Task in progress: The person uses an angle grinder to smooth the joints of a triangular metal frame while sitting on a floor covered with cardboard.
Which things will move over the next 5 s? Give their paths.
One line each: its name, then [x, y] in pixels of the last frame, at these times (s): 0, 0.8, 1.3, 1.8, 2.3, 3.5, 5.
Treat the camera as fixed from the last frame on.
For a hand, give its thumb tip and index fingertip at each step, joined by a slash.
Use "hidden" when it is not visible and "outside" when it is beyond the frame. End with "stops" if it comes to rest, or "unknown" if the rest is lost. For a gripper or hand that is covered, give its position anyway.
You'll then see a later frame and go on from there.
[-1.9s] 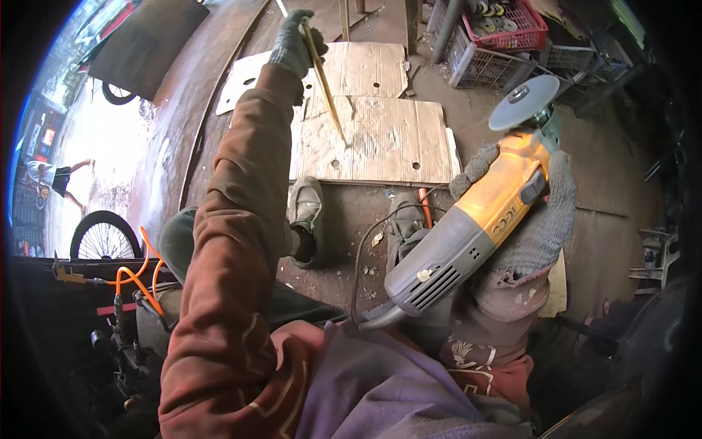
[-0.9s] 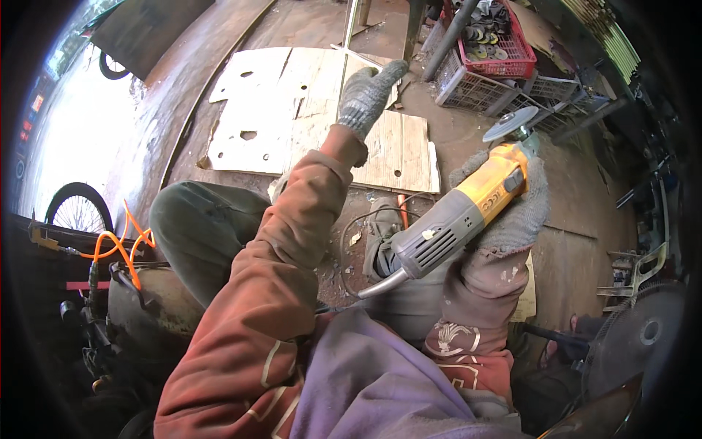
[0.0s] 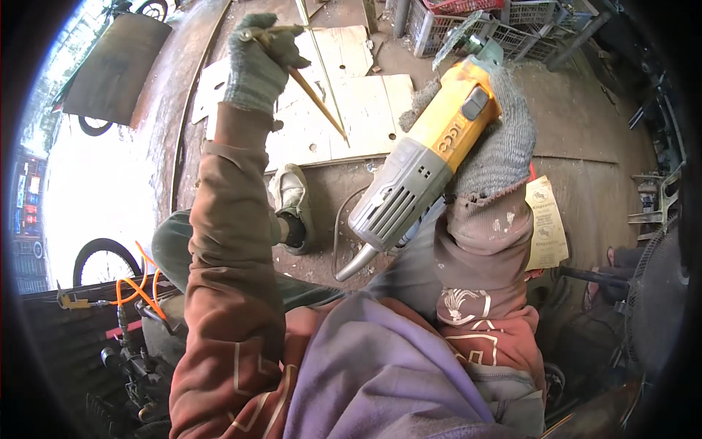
triangular metal rod frame: [310, 60] [296, 51] [295, 80] [308, 68] [320, 78] [257, 53] [280, 88]
left hand: [271, 12]/[303, 27] outside [263, 32]/[290, 46] [323, 88]/[312, 98] [348, 105]/[330, 111] [198, 42]/[213, 39] [276, 83]/[283, 84]
right hand: [499, 78]/[469, 70] [506, 80]/[483, 69] [514, 80]/[478, 69] [510, 77]/[463, 65] [519, 86]/[473, 72] [512, 85]/[460, 77] [518, 83]/[458, 73]

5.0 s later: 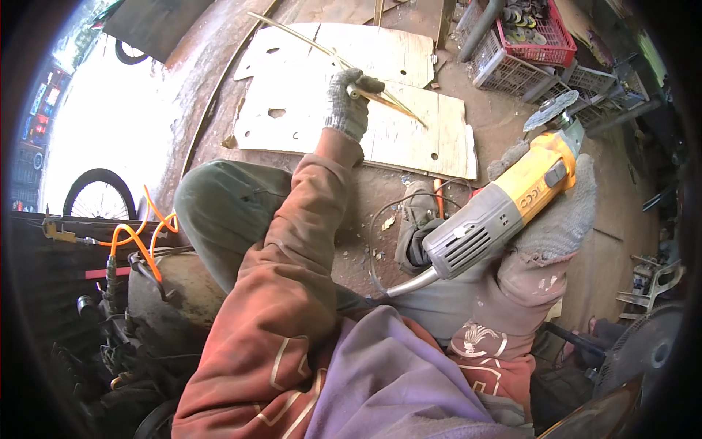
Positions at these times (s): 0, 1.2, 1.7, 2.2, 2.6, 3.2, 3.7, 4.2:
triangular metal rod frame: [353, 77] [354, 67] [351, 52] [375, 39] [379, 72] [378, 71] [396, 96] [399, 98]
left hand: [351, 70]/[357, 73] [374, 107]/[359, 112] [365, 87]/[358, 86] outside [380, 14]/[389, 26] [387, 23]/[394, 32] [403, 138]/[381, 137] [413, 138]/[390, 140]

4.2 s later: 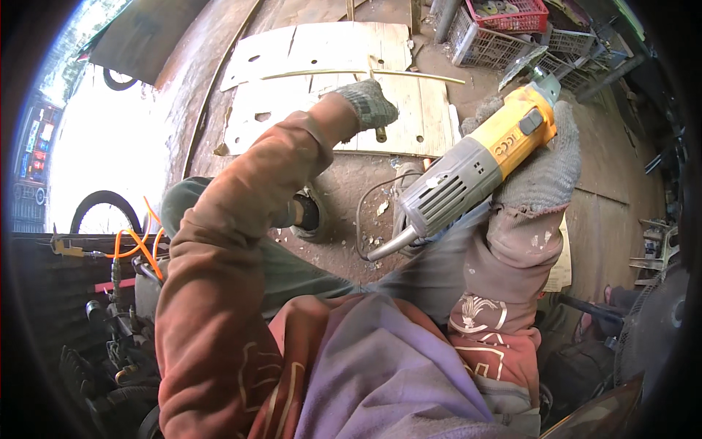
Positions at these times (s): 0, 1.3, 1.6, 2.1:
triangular metal rod frame: [371, 81] [382, 81] [369, 75] [316, 66]
left hand: [390, 117]/[368, 123] [383, 95]/[400, 87] [367, 91]/[382, 81] [320, 98]/[324, 88]

